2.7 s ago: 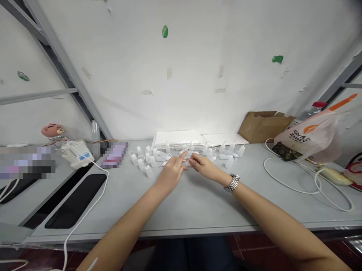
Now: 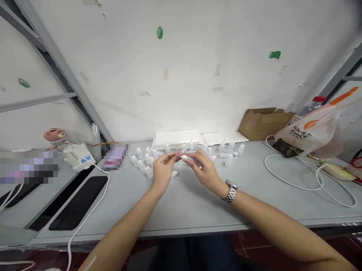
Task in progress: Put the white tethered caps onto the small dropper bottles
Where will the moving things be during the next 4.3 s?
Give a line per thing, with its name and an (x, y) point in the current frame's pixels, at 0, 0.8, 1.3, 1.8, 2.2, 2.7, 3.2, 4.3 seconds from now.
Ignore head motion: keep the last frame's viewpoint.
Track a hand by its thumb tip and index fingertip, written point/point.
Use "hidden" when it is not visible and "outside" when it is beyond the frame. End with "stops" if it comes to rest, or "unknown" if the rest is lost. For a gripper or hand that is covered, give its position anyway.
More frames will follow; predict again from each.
small translucent dropper bottle: (187, 159) (187, 159) (188, 159) (188, 160) (188, 160) (188, 159) (202, 145) hidden
white tethered cap: (181, 156) (181, 157) (182, 157) (182, 158) (182, 160) (182, 159) (200, 139) hidden
left hand: (178, 154)/(180, 152) (179, 156)/(181, 155) (180, 157)/(182, 155) (181, 158)/(183, 156) (180, 161)/(183, 159) (180, 162)/(183, 158) (173, 175)/(171, 170) (182, 168)/(182, 168)
right hand: (188, 160)/(183, 156) (187, 161)/(184, 157) (188, 161)/(184, 157) (189, 161)/(184, 157) (188, 161)/(184, 159) (188, 159)/(185, 156) (200, 143)/(201, 146) (192, 145)/(191, 146)

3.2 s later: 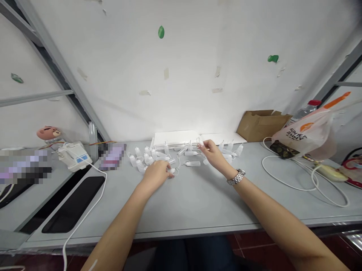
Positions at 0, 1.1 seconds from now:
left hand: (172, 175)/(170, 171) (181, 168)/(181, 169)
right hand: (200, 144)/(201, 146) (192, 146)/(190, 146)

